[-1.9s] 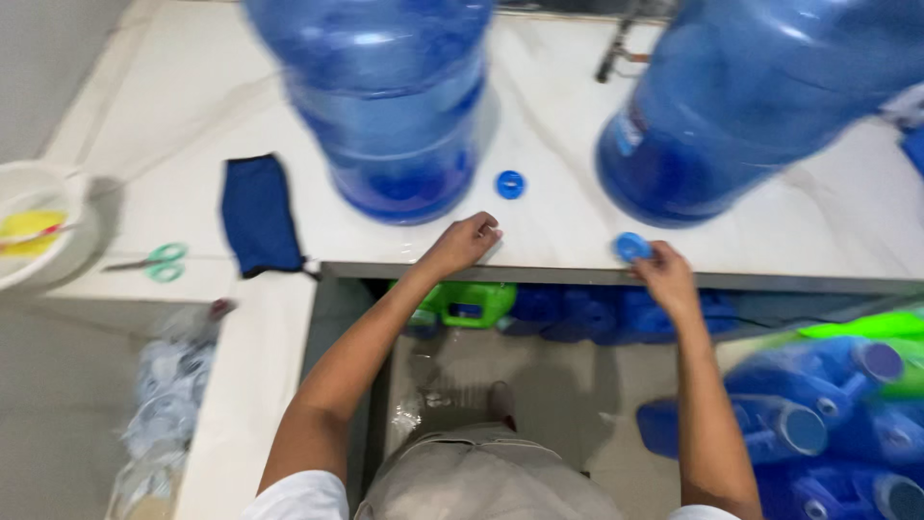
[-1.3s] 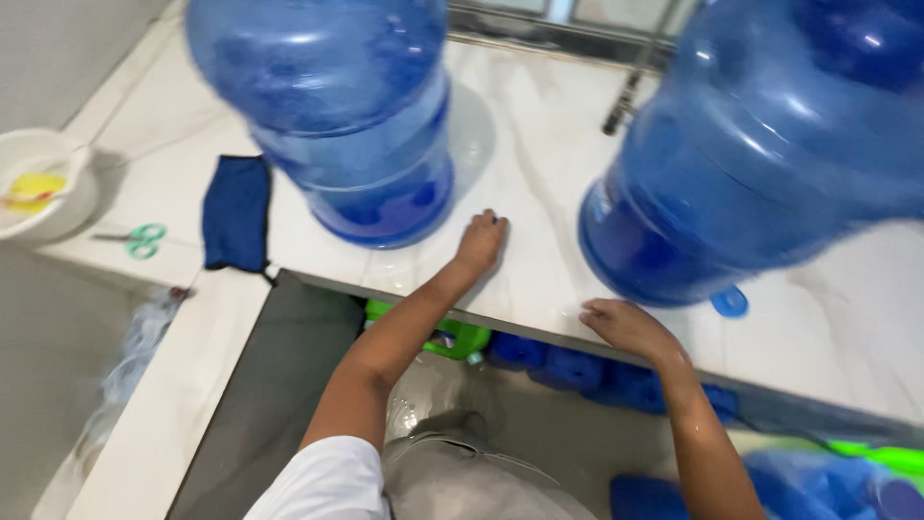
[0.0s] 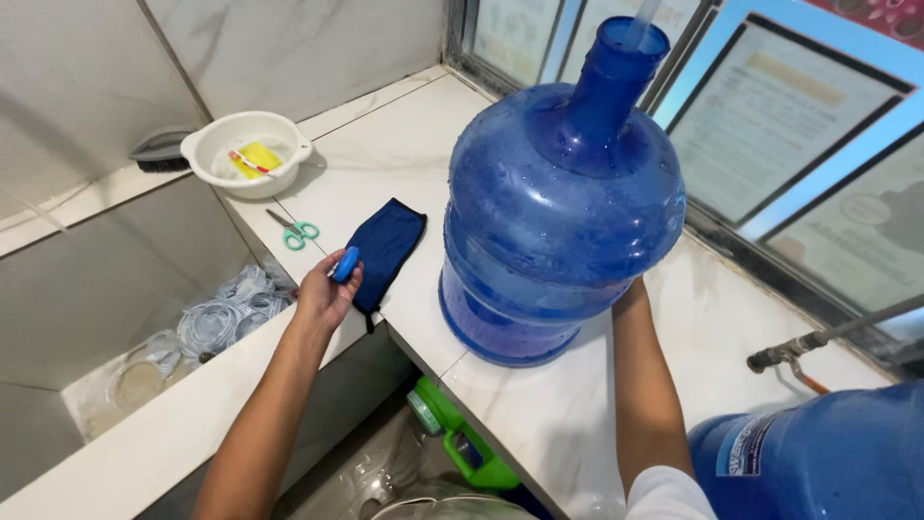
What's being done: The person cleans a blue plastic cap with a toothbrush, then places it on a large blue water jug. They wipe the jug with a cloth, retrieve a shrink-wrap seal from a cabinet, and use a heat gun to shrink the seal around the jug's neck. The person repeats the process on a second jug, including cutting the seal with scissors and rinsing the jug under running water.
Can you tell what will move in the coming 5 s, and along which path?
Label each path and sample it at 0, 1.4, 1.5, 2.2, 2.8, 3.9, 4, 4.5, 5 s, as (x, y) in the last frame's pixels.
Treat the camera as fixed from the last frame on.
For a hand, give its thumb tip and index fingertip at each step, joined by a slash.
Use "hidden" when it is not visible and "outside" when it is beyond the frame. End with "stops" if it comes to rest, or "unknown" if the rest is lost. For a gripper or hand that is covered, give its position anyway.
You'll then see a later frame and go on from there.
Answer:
blue plastic cap: (345, 264) (330, 274) (325, 279) (271, 361) (201, 319) (251, 162) (268, 158) (286, 162) (292, 161)
large blue water jug: (549, 220) (430, 329) (422, 333) (348, 393) stops
left hand: (336, 250)/(346, 246) (328, 264)/(331, 261) (322, 269)/(327, 265) (268, 333)/(288, 344) (188, 297)/(214, 306) (186, 159)/(257, 134) (203, 155)/(265, 130) (230, 158)/(280, 135) (238, 161)/(286, 135)
right hand: (603, 204)/(587, 193) (508, 274)/(497, 250) (505, 279)/(495, 255) (532, 318)/(528, 311) (478, 322)/(484, 294) (473, 331)/(504, 281) (484, 330)/(509, 279) (469, 333)/(507, 282) (466, 319)/(498, 271)

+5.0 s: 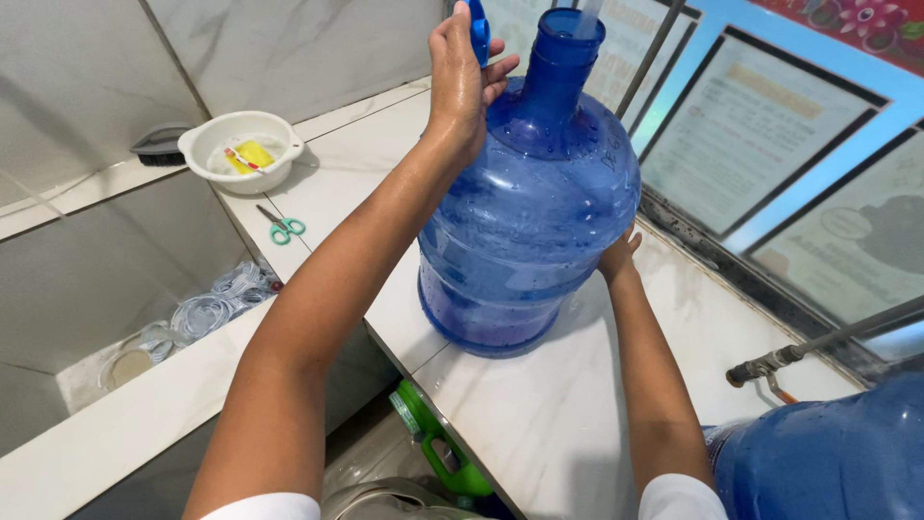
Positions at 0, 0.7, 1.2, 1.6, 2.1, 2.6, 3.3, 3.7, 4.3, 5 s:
blue plastic cap: (478, 33) (479, 42) (476, 42) (476, 42) (526, 32) (510, 9) (492, 13) (407, 54) (412, 117) (366, 116)
large blue water jug: (525, 214) (525, 214) (525, 214) (525, 214) (525, 214) (525, 214) (525, 214) (525, 214) (505, 227) (498, 232)
left hand: (460, 12)/(465, 19) (461, 18)/(466, 23) (458, 24)/(462, 27) (455, 23)/(465, 27) outside/(525, 8) outside outside/(492, 6) (390, 19)/(406, 34) (399, 91)/(411, 103) (346, 88)/(367, 105)
right hand: (562, 224)/(591, 184) (573, 184)/(574, 157) (594, 188)/(586, 166) (557, 228)/(592, 184) (551, 245)/(600, 201) (552, 241)/(578, 208) (557, 256)/(584, 224) (585, 215)/(589, 191) (593, 196)/(567, 186) (587, 217)/(582, 203)

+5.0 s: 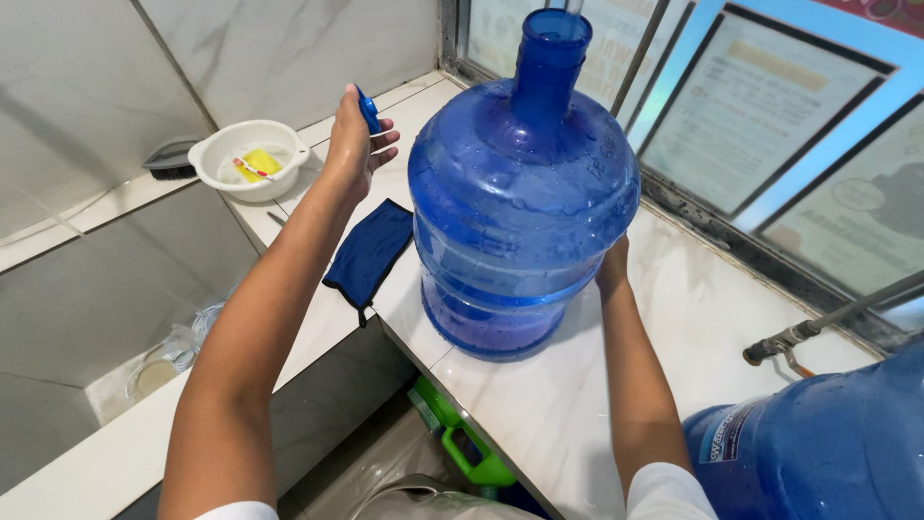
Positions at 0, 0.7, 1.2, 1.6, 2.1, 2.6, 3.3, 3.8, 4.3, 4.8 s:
blue plastic cap: (368, 113) (394, 61) (422, 47) (457, 37) (497, 23) (499, 17) (536, 24) hidden hidden hidden
left hand: (346, 85)/(369, 101) (363, 35)/(406, 64) (394, 18)/(435, 45) outside/(464, 30) outside/(511, 16) outside/(505, 7) outside/(539, 10) (582, 80)/(577, 68) (576, 91)/(573, 78) (553, 117)/(534, 82)
right hand: (600, 203)/(593, 189) (588, 200)/(585, 172) (584, 194)/(586, 173) (573, 226)/(578, 209) (571, 243)/(573, 210) (565, 251)/(579, 217) (589, 217)/(597, 195) (572, 14)/(535, 16) (582, 65)/(548, 59) (708, 383)/(735, 333)

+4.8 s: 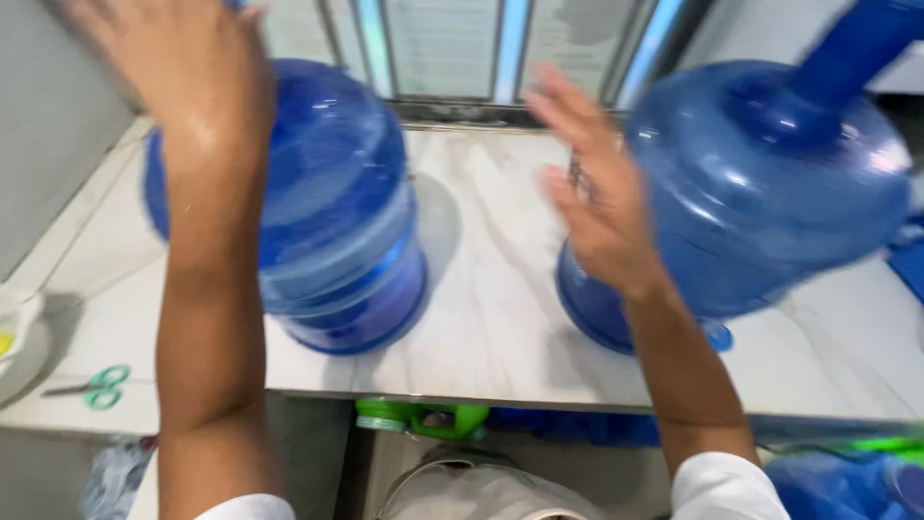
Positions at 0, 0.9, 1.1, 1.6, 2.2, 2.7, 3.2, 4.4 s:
large blue water jug: (729, 202) (648, 162) (665, 152) (713, 138) stops
left hand: (261, 22)/outside (493, 222)/(501, 216) (489, 205)/(505, 197) (476, 235)/(482, 229) (487, 254)/(480, 242) (780, 227)/(820, 198) (698, 216)/(699, 202) (701, 221)/(702, 211)
right hand: (560, 172)/(550, 114) (611, 130)/(598, 134) (598, 129)/(585, 133) (598, 113)/(585, 116) (586, 96)/(572, 96) (748, 160)/(738, 157) (741, 117)/(759, 91) (727, 132)/(738, 127)

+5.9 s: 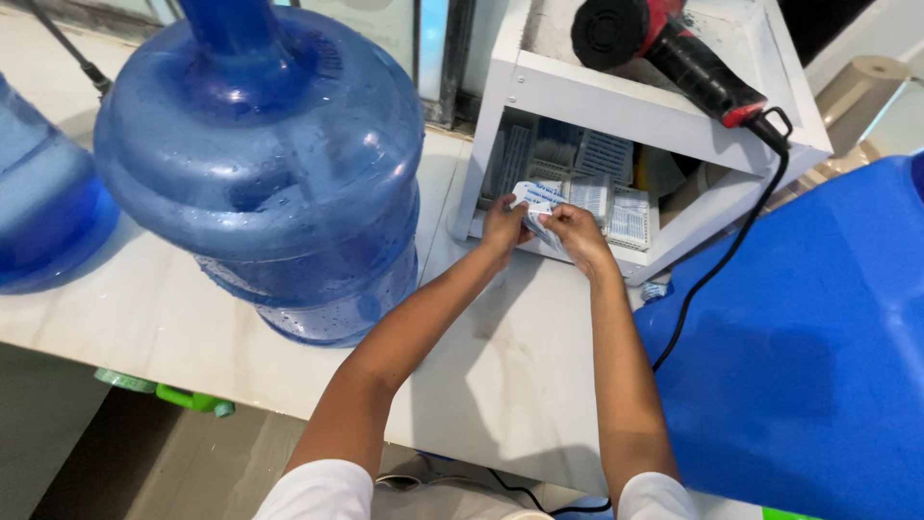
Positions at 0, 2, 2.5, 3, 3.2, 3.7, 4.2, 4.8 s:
printed shrink-wrap seal: (539, 207) hidden hidden outside outside outside outside outside
red and black heat gun: (650, 29) (472, 252) outside outside outside outside outside outside
right hand: (535, 215)/(542, 223) (519, 173)/(495, 164) (120, 156)/(130, 137) (26, 114)/(41, 102) outside/(9, 90) outside outside outside

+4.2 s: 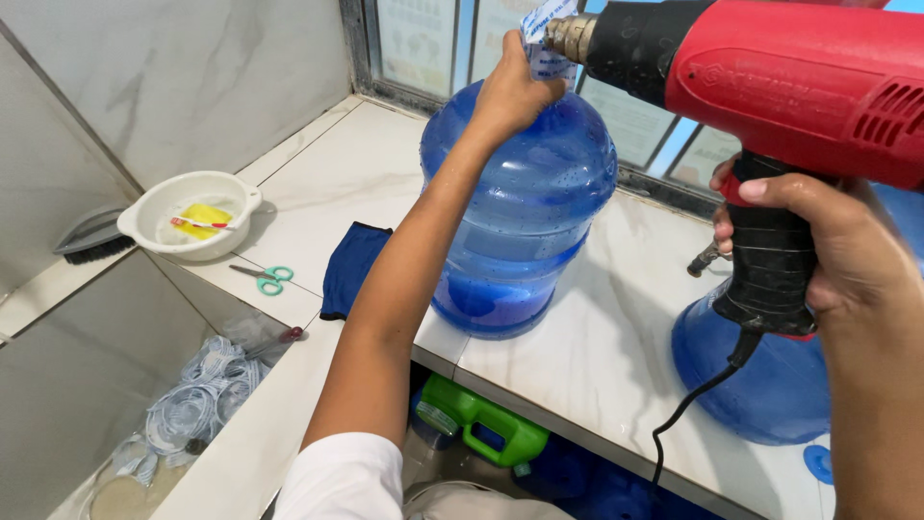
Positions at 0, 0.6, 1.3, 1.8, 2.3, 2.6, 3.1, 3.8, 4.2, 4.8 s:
printed shrink-wrap seal: (549, 39) (541, 51) (530, 60) (528, 59) (529, 59) stops
red and black heat gun: (772, 87) (803, 75) (737, 158) (730, 176) (704, 195) (737, 165) (721, 178) (738, 155) (725, 174) outside
left hand: (561, 85)/(525, 43) (539, 103)/(545, 35) (521, 109)/(513, 53) (516, 102)/(494, 68) (504, 100)/(512, 61) (499, 12)/(502, 23) (488, 5)/(462, 1) outside/(483, 0) (477, 8)/outside (699, 181)/(694, 134)
right hand: (752, 193)/(746, 154) (771, 165)/(745, 148) (717, 218)/(690, 205) (705, 240)/(678, 228) (672, 259)/(658, 237) (705, 234)/(681, 224) (689, 241)/(663, 233) (701, 224)/(675, 209) (692, 239)/(665, 225) outside

